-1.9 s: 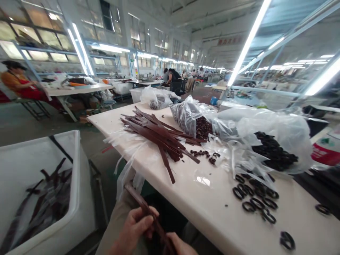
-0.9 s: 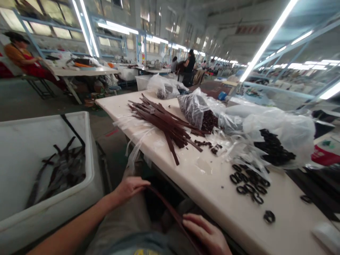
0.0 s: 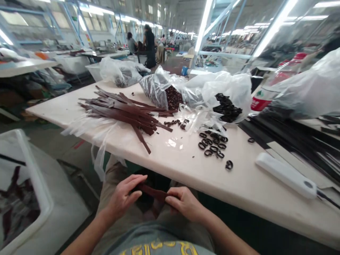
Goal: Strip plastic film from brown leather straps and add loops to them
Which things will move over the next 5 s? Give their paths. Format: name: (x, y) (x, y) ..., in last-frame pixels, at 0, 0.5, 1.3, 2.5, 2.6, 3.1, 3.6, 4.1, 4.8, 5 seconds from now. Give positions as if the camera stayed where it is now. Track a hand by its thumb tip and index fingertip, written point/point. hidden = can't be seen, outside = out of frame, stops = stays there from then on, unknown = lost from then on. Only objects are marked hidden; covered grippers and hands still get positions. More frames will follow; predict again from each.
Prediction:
brown leather strap: (158, 195) (168, 197) (171, 188) (180, 209) (189, 209) (208, 195) (215, 189) (209, 186) (209, 178) (206, 173)
clear plastic film sleeve: hidden hidden hidden (208, 131) (205, 132) (206, 136) (208, 137) (205, 136) (210, 161) (204, 157)
left hand: (142, 192)/(148, 178) (183, 161)/(180, 145) (193, 132)/(189, 133) (206, 149)/(198, 149) (203, 150)/(196, 151) (203, 153)/(201, 157) (208, 154)/(203, 156) (209, 155)/(204, 156) (216, 169)/(214, 169) (214, 170)/(212, 174)
right hand: (167, 200)/(167, 208) (174, 200)/(171, 204) (176, 193)/(174, 194) (185, 213)/(183, 216) (193, 213)/(192, 219) (207, 199)/(212, 212) (213, 190)/(214, 202) (209, 193)/(199, 199) (207, 190)/(197, 199) (206, 191)/(197, 200)

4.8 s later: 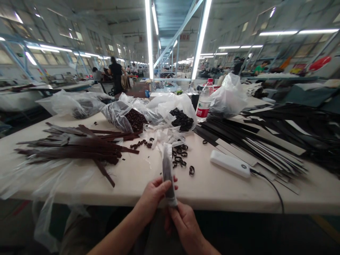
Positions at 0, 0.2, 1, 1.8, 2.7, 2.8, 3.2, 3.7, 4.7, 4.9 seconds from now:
brown leather strap: (170, 191) (167, 188) (122, 234) (113, 243) (118, 243) (122, 245) (118, 240) (130, 231) (140, 230) (143, 225)
clear plastic film sleeve: (168, 174) (163, 172) (115, 228) (113, 242) (122, 244) (125, 245) (125, 240) hidden hidden hidden
left hand: (171, 180)/(174, 180) (170, 183)/(173, 185) (108, 221)/(118, 215) (91, 243)/(98, 232) (85, 237)/(89, 236) (94, 236)/(98, 235) (97, 235)/(106, 232) (113, 228)/(114, 222) (138, 231)/(140, 226) (141, 226)/(144, 224)
right hand: (169, 205)/(166, 219) (168, 207)/(165, 221) (131, 247)/outside (129, 253)/outside (147, 248)/outside (145, 248)/outside (131, 248)/outside (136, 237)/(133, 225) (143, 229)/(141, 232) (147, 224)/(147, 228)

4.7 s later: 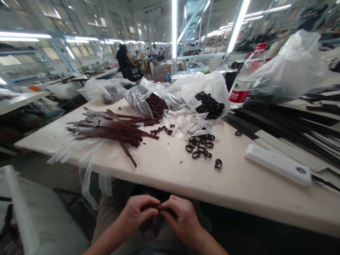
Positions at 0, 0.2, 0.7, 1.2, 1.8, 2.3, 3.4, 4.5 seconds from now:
brown leather strap: (159, 211) (162, 208) hidden hidden hidden (177, 205) (158, 206) (153, 212)
small brown leather loop: hidden hidden hidden hidden hidden (159, 167) (156, 199) (157, 208)
left hand: (158, 211)/(160, 207) (160, 207)/(163, 207) (170, 138)/(171, 138) (168, 132)/(169, 133) (167, 132)/(169, 131) (159, 170)/(158, 161) (152, 203)/(155, 197) (151, 217)/(153, 207)
right hand: (162, 211)/(160, 212) (166, 207)/(166, 211) (170, 213)/(170, 217) (169, 221)/(167, 223) (171, 218)/(169, 219) (179, 208)/(176, 209) (157, 209)/(157, 209) (155, 224)/(157, 223)

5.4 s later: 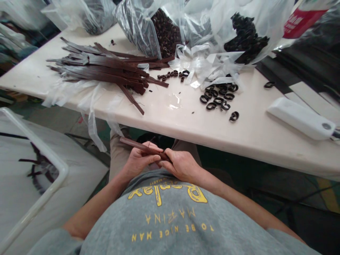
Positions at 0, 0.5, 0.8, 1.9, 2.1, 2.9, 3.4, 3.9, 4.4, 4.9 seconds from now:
brown leather strap: (158, 153) (152, 148) (142, 148) hidden hidden hidden hidden hidden hidden hidden
clear plastic film sleeve: hidden (154, 149) (143, 149) hidden hidden hidden hidden hidden hidden hidden
left hand: (161, 159)/(162, 153) (136, 141)/(138, 135) (139, 151)/(142, 147) unknown
right hand: (161, 162)/(165, 161) (164, 159)/(164, 157) (158, 159)/(161, 162) (167, 161)/(164, 163) (173, 143)/(172, 147) (126, 61)/(122, 53) (82, 63)/(83, 56) (89, 68)/(91, 64) (96, 30)/(98, 23) (99, 51)/(103, 49)

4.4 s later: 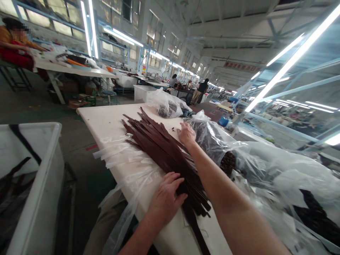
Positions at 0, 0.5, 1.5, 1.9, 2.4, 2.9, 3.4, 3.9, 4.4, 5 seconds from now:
left hand: (183, 195)/(184, 180) (182, 194)/(184, 179) (177, 204)/(182, 199) outside outside outside outside outside outside outside
right hand: (177, 129)/(179, 125) (167, 137)/(169, 136) unknown

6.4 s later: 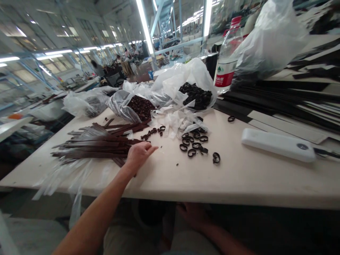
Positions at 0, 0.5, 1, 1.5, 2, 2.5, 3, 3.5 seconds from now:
brown leather strap: hidden hidden hidden (171, 238) (149, 228) (151, 228) (147, 231) (150, 230)
small brown leather loop: hidden (155, 129) (157, 127) (136, 192) (139, 224) (144, 229) (148, 230) hidden
left hand: (155, 147)/(153, 152) (154, 133)/(154, 132) (157, 128)/(154, 129) (136, 196)/(138, 185) (138, 230)/(139, 217) (142, 232)/(141, 223) (145, 236)/(145, 225) (138, 230)/(138, 222)
right hand: (180, 208)/(178, 205) (178, 202)/(176, 193) (178, 206)/(176, 198) (173, 243)/(175, 249) (145, 230)/(146, 234) (150, 235)/(153, 232) (147, 240)/(152, 243) (156, 240)/(160, 230)

